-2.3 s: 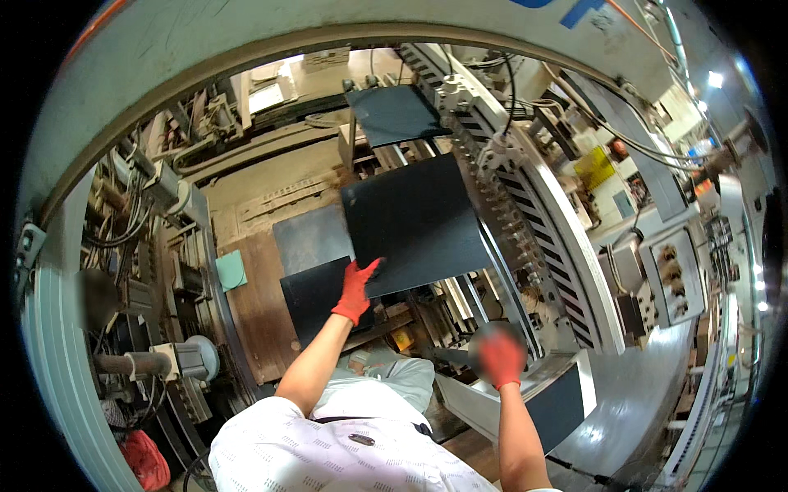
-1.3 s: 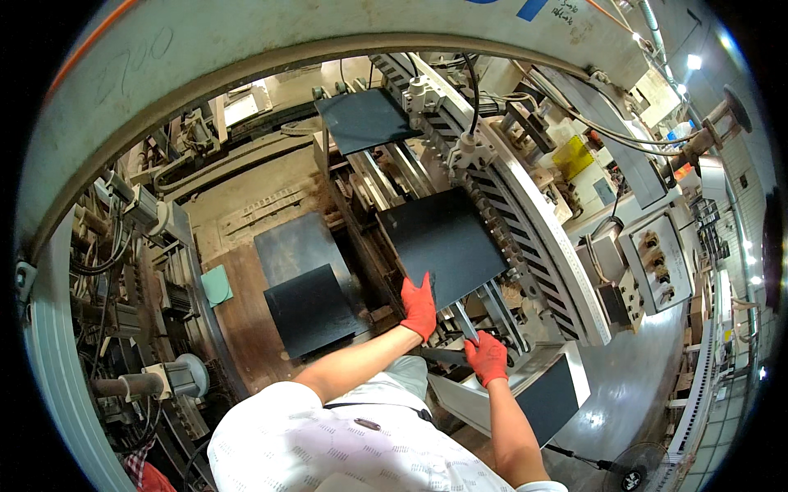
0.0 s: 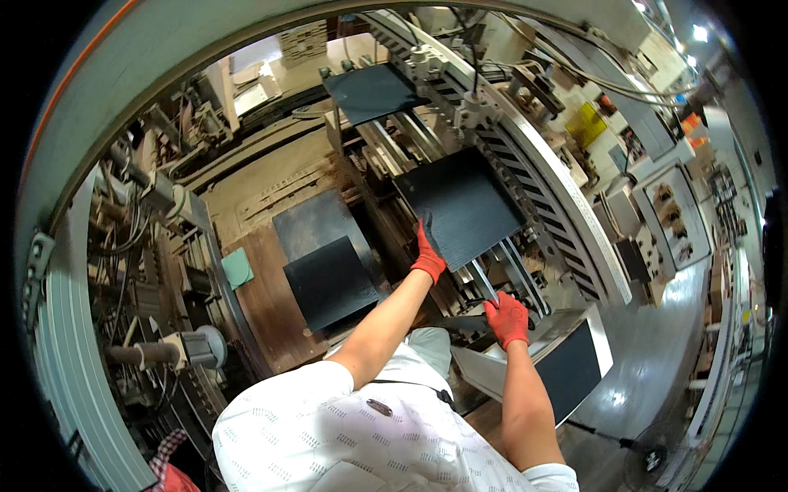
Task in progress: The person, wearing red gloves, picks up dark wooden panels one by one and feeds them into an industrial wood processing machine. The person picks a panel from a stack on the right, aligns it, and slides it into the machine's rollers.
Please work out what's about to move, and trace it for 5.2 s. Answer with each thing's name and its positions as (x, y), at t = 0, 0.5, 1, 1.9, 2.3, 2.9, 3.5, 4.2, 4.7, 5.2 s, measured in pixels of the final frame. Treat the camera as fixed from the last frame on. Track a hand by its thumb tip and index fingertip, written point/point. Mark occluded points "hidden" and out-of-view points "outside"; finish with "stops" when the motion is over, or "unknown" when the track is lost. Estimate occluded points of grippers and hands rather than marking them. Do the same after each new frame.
dark wood-grain panel: (459, 207) (458, 211) (458, 207) (457, 207) (456, 208) (457, 210) (455, 209) (460, 206) (475, 269) (531, 349)
left hand: (422, 212)/(447, 209) (420, 213)/(447, 207) (417, 211)/(439, 207) (419, 211)/(442, 207) (419, 211)/(441, 205) (420, 210)/(441, 206) (436, 213)/(441, 220) (435, 228)/(436, 247) (436, 294)/(442, 309) (464, 323)/(479, 300)
right hand: (487, 304)/(497, 303) (487, 305)/(497, 305) (484, 306)/(496, 305) (486, 304)/(497, 307) (485, 306)/(496, 305) (485, 304)/(497, 305) (486, 303)/(498, 304) (478, 296)/(493, 291) (474, 309)/(498, 304) (522, 386)/(533, 381)

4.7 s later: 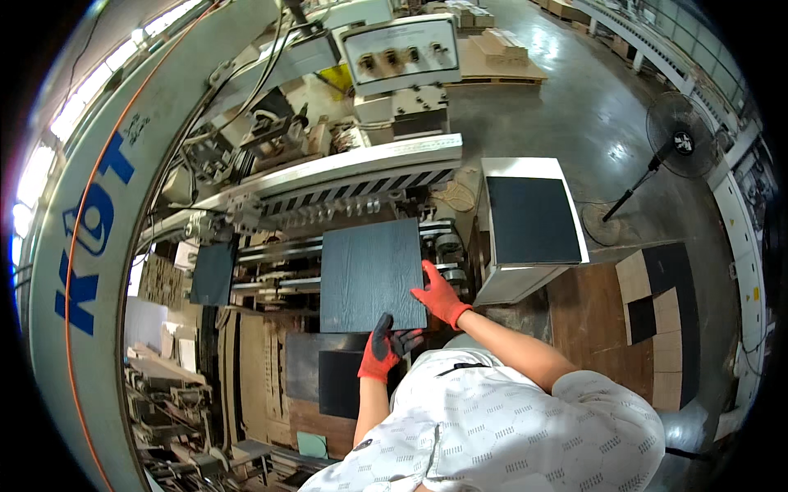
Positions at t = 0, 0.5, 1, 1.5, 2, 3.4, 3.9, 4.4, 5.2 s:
dark wood-grain panel: (372, 276) (462, 263) (538, 225) (535, 222) (527, 220) stops
dark wood-grain panel: (342, 383) (342, 383) (342, 383) (342, 383) (342, 383) (347, 385) (352, 375) (383, 387) (323, 285)
left hand: (380, 318)/(400, 316) (404, 314)/(397, 287) (504, 269)/(497, 243) (493, 280)/(483, 260) (488, 272)/(485, 264) (378, 403)/(379, 413) (396, 384)/(397, 385) (401, 402)/(407, 402) (324, 323)/(326, 326)
right hand: (410, 291)/(422, 264) (506, 279)/(511, 263) (571, 252)/(580, 240) (566, 254)/(576, 245) (565, 250)/(574, 245) (422, 265)/(426, 254) (423, 263)/(429, 253) (418, 269)/(425, 260) (382, 284)/(383, 259)

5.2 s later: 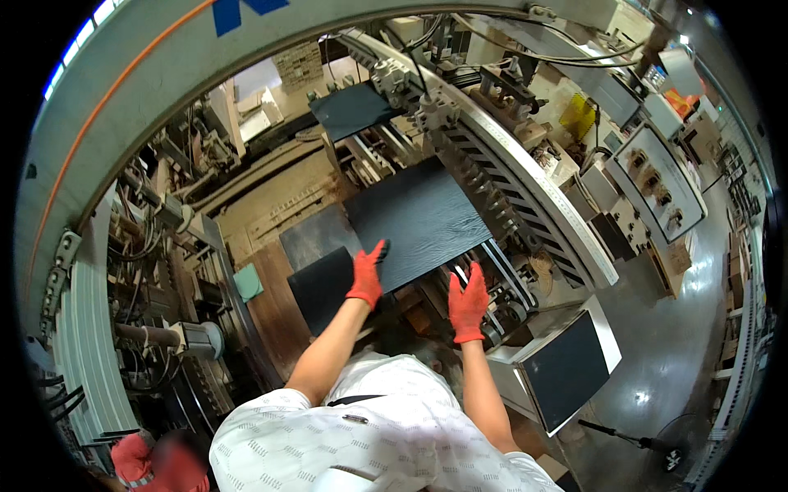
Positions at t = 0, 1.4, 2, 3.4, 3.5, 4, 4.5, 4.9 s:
dark wood-grain panel: (416, 223) (452, 207) (454, 207) (438, 201) (437, 200) (443, 203) (456, 267) (491, 318)
left hand: (381, 242)/(377, 244) (404, 246)/(410, 253) (411, 239)/(418, 248) (430, 277)/(438, 254) (429, 269)/(436, 256) (378, 247)/(380, 255) (383, 258)/(388, 256) (429, 308)/(438, 299)
right hand: (451, 277)/(473, 264) (422, 259)/(444, 237) (427, 258)/(453, 236) (438, 263)/(462, 242) (440, 263)/(462, 243) (427, 260)/(422, 263) (462, 334)/(458, 334) (461, 375)/(475, 364)

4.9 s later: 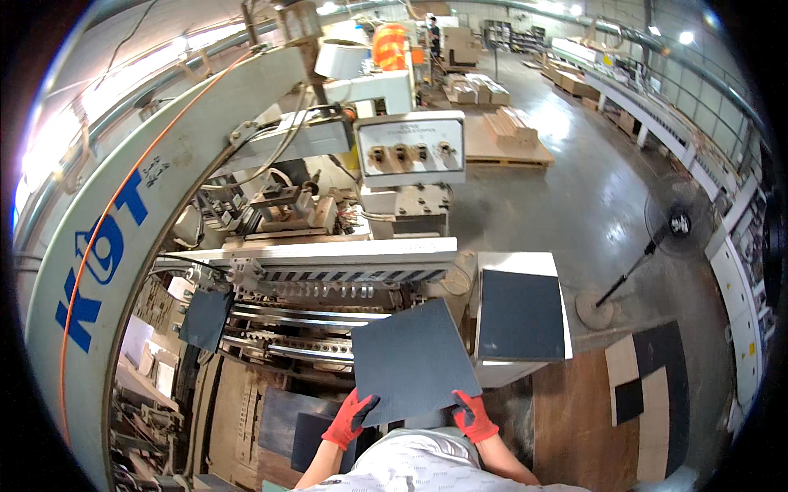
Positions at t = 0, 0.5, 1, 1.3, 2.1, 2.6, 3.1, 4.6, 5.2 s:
dark wood-grain panel: (412, 362) (498, 348) (523, 321) (526, 314) (511, 312) stops
left hand: (376, 397)/(377, 384) (434, 381)/(431, 350) (427, 397)/(500, 399) (392, 412)/(502, 475) (450, 336)/(448, 320) (392, 331)/(390, 331) (390, 331)/(388, 332) unknown
right hand: (455, 406)/(453, 390) (486, 412)/(486, 392) (531, 351)/(544, 357) (535, 337)/(556, 366) (387, 363)/(389, 338) (389, 372)/(383, 359) (389, 369)/(387, 354) (363, 368)/(361, 356) (370, 367)/(366, 357)

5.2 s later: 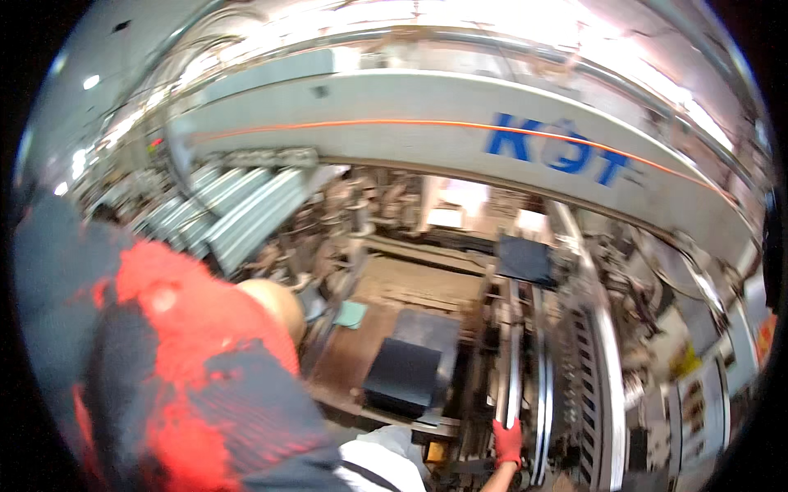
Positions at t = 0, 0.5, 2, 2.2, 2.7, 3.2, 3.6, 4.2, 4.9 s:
dark wood-grain panel: (403, 371) (403, 371) (418, 377) (421, 380) (430, 366) (526, 378) (541, 373) (546, 370) (548, 370)
left hand: (241, 277)/(200, 242) (230, 266)/(200, 237) (381, 395)/(390, 373) (385, 384)/(387, 369) (384, 368)/(393, 360) (476, 385)/(477, 385) (518, 382)/(519, 378) (513, 368)/(516, 377) (307, 437)/(300, 436)
right hand: (503, 425)/(513, 422) (511, 424)/(517, 421) (518, 443)/(516, 451) (517, 445)/(517, 453) (509, 433)/(515, 442) (504, 424)/(520, 428) (522, 406)/(524, 418) (529, 401)/(529, 415) (528, 395)/(529, 409)

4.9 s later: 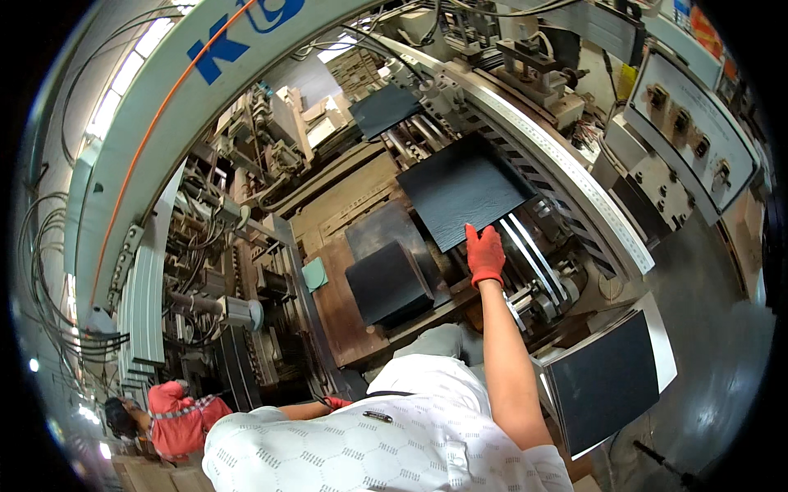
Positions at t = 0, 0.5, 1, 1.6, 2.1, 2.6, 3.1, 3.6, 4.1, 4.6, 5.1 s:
dark wood-grain panel: (465, 191) (463, 190) (462, 193) (464, 197) (462, 195) (466, 193) (472, 195) (470, 193) (474, 221) (513, 310) (592, 392)
left hand: (359, 417)/(357, 420) (367, 435)/(366, 437) (356, 370)/(353, 371) (446, 221)/(441, 235) (448, 223)/(464, 244) (451, 225)/(470, 240) (461, 246)/(480, 248) (455, 231)/(459, 254) (434, 263)/(443, 260) (442, 290)/(445, 299) (509, 379)/(510, 386)
right hand: (467, 226)/(483, 236) (468, 226)/(482, 238) (464, 226)/(480, 235) (475, 232)/(489, 246) (478, 233)/(488, 248) (483, 234)/(495, 246) (472, 258)/(469, 260) (462, 251)/(457, 255) (476, 286)/(469, 290) (478, 396)/(487, 388) (548, 444)/(555, 450)

